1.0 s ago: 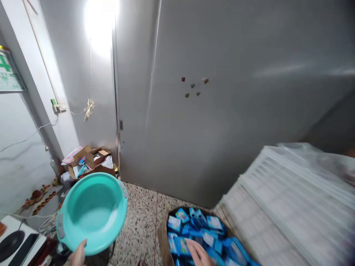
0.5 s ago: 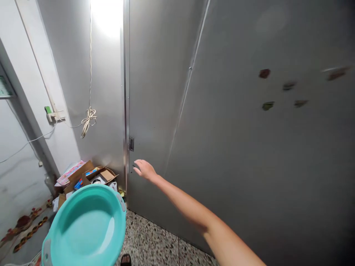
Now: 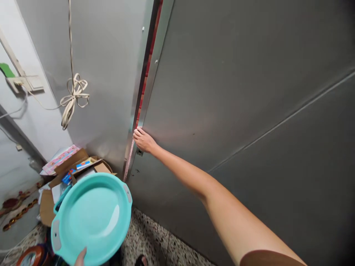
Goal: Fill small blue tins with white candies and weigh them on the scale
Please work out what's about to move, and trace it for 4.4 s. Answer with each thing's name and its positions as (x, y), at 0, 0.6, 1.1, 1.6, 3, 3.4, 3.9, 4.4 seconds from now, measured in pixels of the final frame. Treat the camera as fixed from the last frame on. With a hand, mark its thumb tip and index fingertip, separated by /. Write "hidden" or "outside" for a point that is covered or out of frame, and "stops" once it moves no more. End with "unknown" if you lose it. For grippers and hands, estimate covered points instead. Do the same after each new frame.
teal plastic basin: (93, 218) (119, 207) (143, 169) (156, 147) (122, 149) (121, 153) (120, 151) (122, 147)
gray metal sliding door: (239, 140) (313, 183) (294, 205) hidden hidden hidden hidden hidden
left hand: (85, 241)/(79, 241) (112, 230)/(105, 229) unknown
right hand: (136, 142)/(131, 139) (176, 163)/(171, 166) (226, 185)/(223, 190) unknown

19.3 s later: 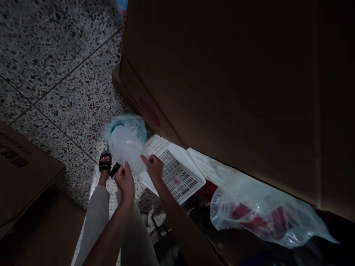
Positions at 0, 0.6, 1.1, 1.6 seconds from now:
clear plastic candy bag: (126, 144) (129, 146) (130, 152) (130, 160)
right hand: (141, 154)/(148, 163) (147, 163)/(154, 173) (147, 175)/(156, 186) (159, 182)/(168, 196)

